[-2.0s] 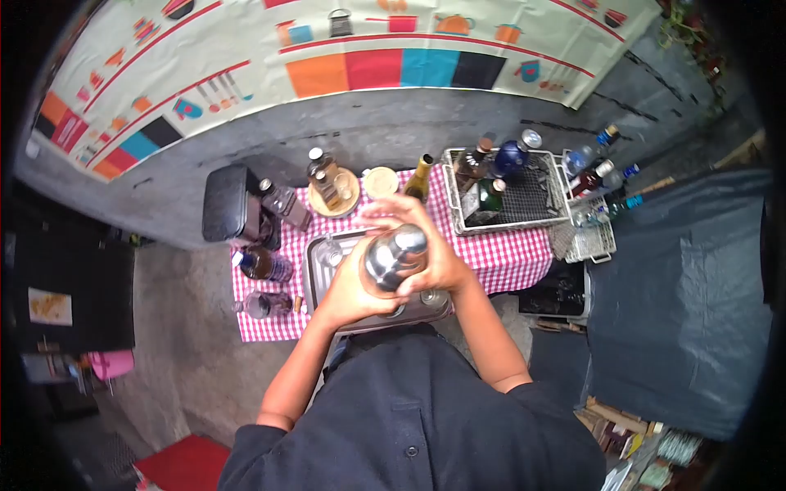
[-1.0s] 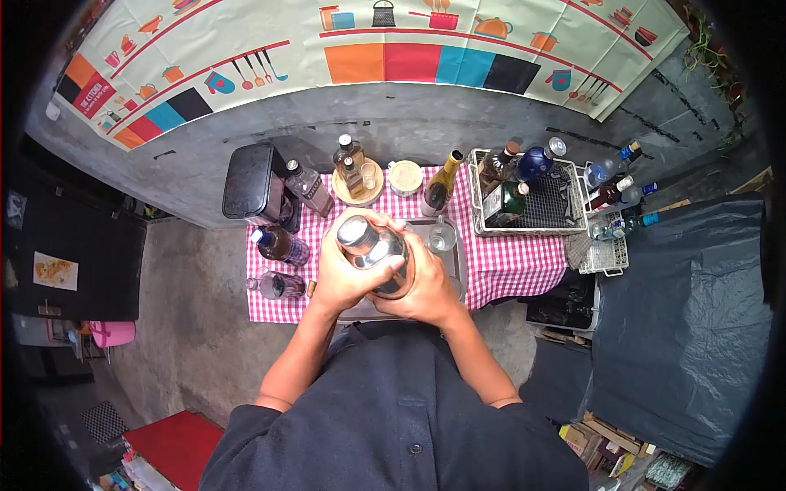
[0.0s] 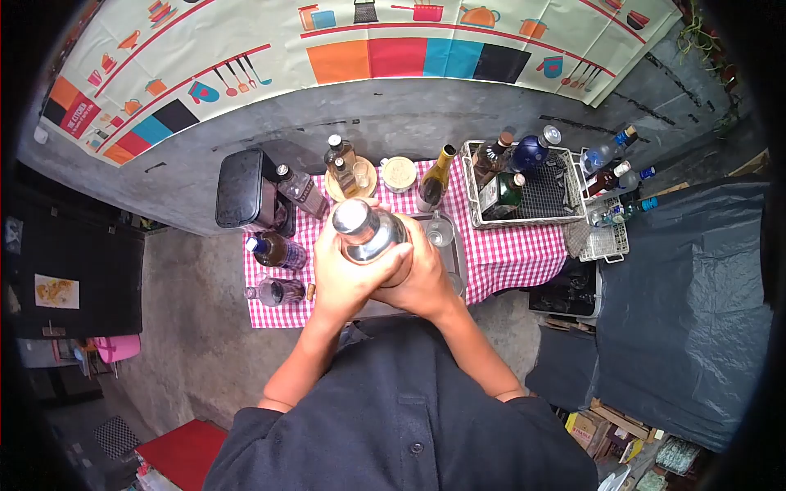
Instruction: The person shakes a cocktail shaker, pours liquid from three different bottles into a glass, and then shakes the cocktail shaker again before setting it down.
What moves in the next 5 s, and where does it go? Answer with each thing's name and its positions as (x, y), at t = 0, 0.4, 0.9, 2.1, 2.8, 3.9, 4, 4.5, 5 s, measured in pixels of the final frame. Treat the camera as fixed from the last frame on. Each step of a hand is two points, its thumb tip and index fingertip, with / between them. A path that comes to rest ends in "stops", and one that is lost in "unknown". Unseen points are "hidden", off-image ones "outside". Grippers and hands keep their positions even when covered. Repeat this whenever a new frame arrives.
stainless steel cocktail shaker: (371, 241) (367, 246) (376, 247) (388, 251) (392, 292) (383, 249) (381, 256) (385, 266) (390, 261)
left hand: (404, 251)/(372, 202) (395, 266)/(383, 215) (404, 274)/(385, 203) (379, 300)/(383, 230) (367, 339)/(396, 258) (401, 291)/(377, 233) (394, 303)/(378, 237) (395, 314)/(387, 243) (388, 297)/(375, 247)
right hand: (364, 286)/(391, 212) (355, 293)/(383, 224) (361, 298)/(381, 224) (372, 301)/(393, 218) (396, 337)/(358, 265) (376, 270)/(369, 219) (392, 269)/(366, 215) (404, 263)/(381, 228) (399, 215)/(377, 216)

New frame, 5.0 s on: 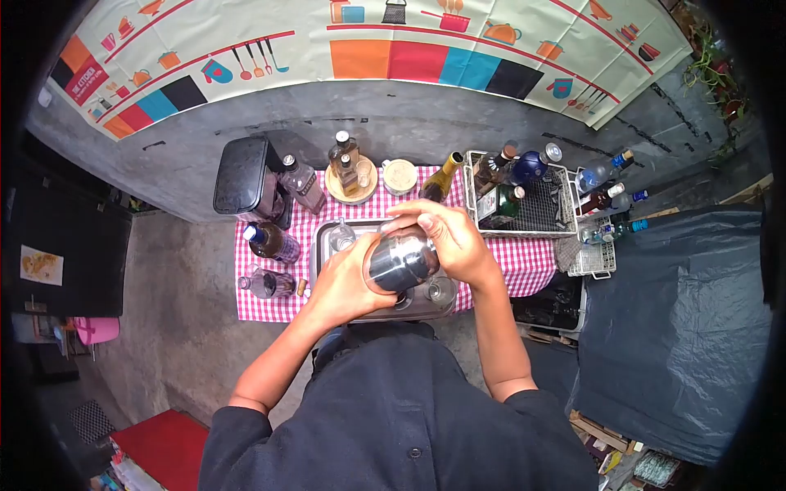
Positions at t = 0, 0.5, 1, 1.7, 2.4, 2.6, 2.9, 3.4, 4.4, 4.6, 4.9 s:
stainless steel cocktail shaker: (400, 259) (404, 242) (411, 249) (391, 263) (349, 276) (349, 282) (380, 266) (410, 257) (383, 269) (370, 275) (350, 286)
left hand: (393, 295)/(383, 245) (416, 285)/(385, 240) (403, 283)/(390, 243) (383, 297)/(372, 253) (333, 310)/(326, 268) (336, 309)/(328, 271) (356, 301)/(350, 265) (401, 285)/(391, 249) (369, 300)/(360, 258) (361, 305)/(353, 262) (340, 313)/(338, 271)
right hand: (417, 214)/(393, 214) (404, 250)/(422, 198) (418, 248)/(443, 214) (414, 253)/(423, 235) (354, 278)/(390, 250) (377, 269)/(385, 256) (374, 273)/(415, 242) (429, 248)/(438, 234) (399, 270)/(423, 242) (397, 276)/(410, 252) (333, 308)/(361, 276)

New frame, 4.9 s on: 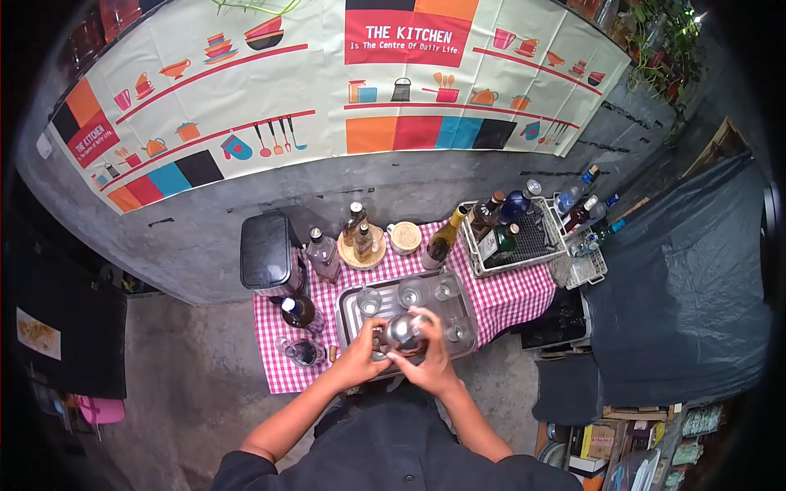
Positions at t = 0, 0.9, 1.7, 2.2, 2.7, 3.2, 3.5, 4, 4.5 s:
stainless steel cocktail shaker: (404, 333) (422, 323) (445, 300) (430, 310) (415, 325) (426, 312) (442, 306) (453, 299) (425, 320)
left hand: (395, 361)/(386, 324) (404, 359)/(395, 324) (446, 323)/(432, 295) (424, 337)/(412, 304) (415, 347)/(403, 315) (416, 347)/(402, 316) (443, 335)/(425, 303) (439, 336)/(423, 306) (431, 342)/(410, 311)
right hand: (393, 355)/(420, 319) (411, 342)/(441, 304) (462, 295)/(462, 282) (427, 330)/(441, 293) (437, 314)/(436, 302) (419, 331)/(438, 296) (460, 300)/(462, 280) (452, 312)/(473, 276) (444, 310)/(447, 290)

